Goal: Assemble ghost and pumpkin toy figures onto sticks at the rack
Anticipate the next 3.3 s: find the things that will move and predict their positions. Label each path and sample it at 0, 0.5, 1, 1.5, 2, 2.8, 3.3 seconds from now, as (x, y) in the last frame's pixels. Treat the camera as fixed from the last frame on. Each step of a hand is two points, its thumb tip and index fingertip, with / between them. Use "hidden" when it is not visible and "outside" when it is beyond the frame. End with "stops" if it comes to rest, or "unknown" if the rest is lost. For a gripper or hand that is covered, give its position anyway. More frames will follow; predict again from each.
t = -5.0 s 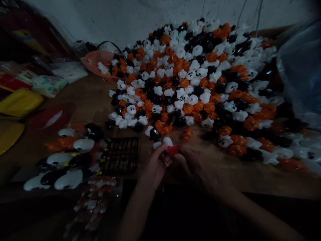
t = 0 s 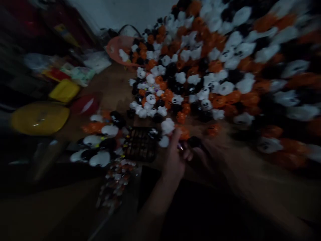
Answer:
white ghost stick toy with red collar: hidden (172, 130) (168, 130) (163, 130) (153, 146) (129, 183) (122, 180)
black skull stick toy with white collar: hidden (164, 144) (159, 143) (153, 141) (143, 164) (122, 201) (116, 197)
orange pumpkin stick toy with black collar: (185, 135) (188, 134) (191, 133) (181, 135) (166, 142) (149, 139) (124, 143)

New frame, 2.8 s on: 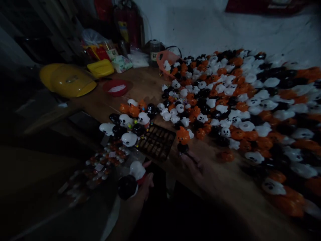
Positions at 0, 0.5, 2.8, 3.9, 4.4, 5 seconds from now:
white ghost stick toy with red collar: (138, 171) (134, 166) (131, 165) (152, 133) hidden hidden
black skull stick toy with white collar: (127, 187) (119, 181) (117, 186) hidden (96, 112) (141, 144)
orange pumpkin stick toy with black collar: (183, 137) (165, 130) (144, 141) (135, 139) stops
left hand: (153, 171)/(150, 169) (138, 172)/(143, 176) (136, 165)/(140, 162) unknown
right hand: (183, 157)/(180, 162) (157, 149)/(156, 150) (152, 150)/(147, 146) (156, 129)/(157, 128) (147, 139)/(139, 137) (148, 136)/(141, 140)

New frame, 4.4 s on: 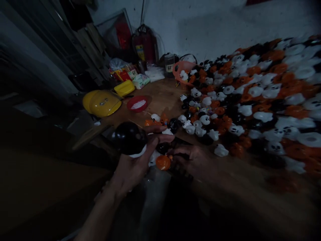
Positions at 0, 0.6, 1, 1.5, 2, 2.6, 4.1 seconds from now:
black skull stick toy with white collar: (129, 139) (172, 169) (186, 155) (203, 116) (202, 143) (196, 154) (186, 141)
left hand: (159, 137)/(165, 133) (174, 160)/(182, 148) (171, 151)/(180, 143) (174, 144)/(179, 141) (175, 143)/(179, 141) (175, 143)/(179, 141) (156, 156)/(166, 148)
right hand: (175, 157)/(167, 156) (175, 155)/(169, 159) (187, 158)/(183, 150) (189, 138)/(185, 140) (201, 158)/(192, 157) (198, 170)/(200, 168) (179, 153)/(179, 156)

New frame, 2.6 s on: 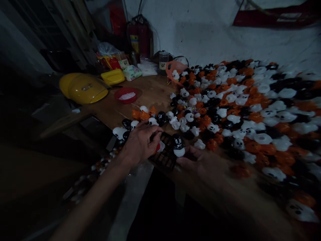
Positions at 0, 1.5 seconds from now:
black skull stick toy with white collar: (179, 145) (171, 135)
left hand: (160, 134)/(164, 133) (141, 145)/(151, 138)
right hand: (178, 159)/(181, 157) (163, 145)/(163, 148)

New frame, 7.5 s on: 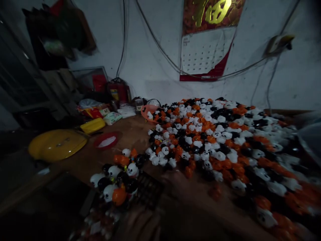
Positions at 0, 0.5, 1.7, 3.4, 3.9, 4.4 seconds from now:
ghost toy with black collar and purple stick: hidden hidden (165, 154) (175, 187) (162, 223) (145, 210)
orange pumpkin stick toy with white collar: hidden hidden (182, 183) (199, 209) (174, 186) (170, 186)
left hand: (146, 222)/(156, 212) (161, 193)/(161, 181) (172, 158)/(168, 154) (178, 193)/(177, 180) (168, 222)/(166, 215) (153, 214)/(149, 201)
right hand: (170, 184)/(165, 185) (169, 142)/(168, 142) (196, 184)/(193, 184) (208, 207)/(202, 204) (190, 187)/(185, 184) (184, 187)/(180, 185)

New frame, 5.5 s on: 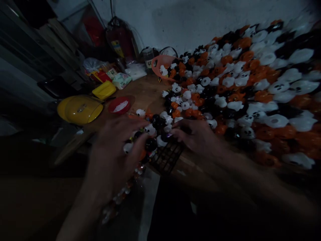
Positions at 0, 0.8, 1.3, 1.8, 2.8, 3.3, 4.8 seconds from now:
ghost toy with black collar and purple stick: (165, 137) (160, 137) (157, 143) (154, 142) (152, 150) hidden hidden
orange pumpkin stick toy with white collar: hidden (203, 144) (199, 145) (186, 140) (163, 131) (160, 136) (162, 131)
left hand: (150, 137)/(153, 127) (153, 133)/(154, 129) (155, 133)/(154, 131) (152, 132)/(155, 129) (152, 138)/(150, 132) (151, 139)/(151, 136) (145, 139)/(143, 136)
right hand: (174, 131)/(173, 131) (165, 139)/(157, 141) (223, 154)/(217, 150) unknown

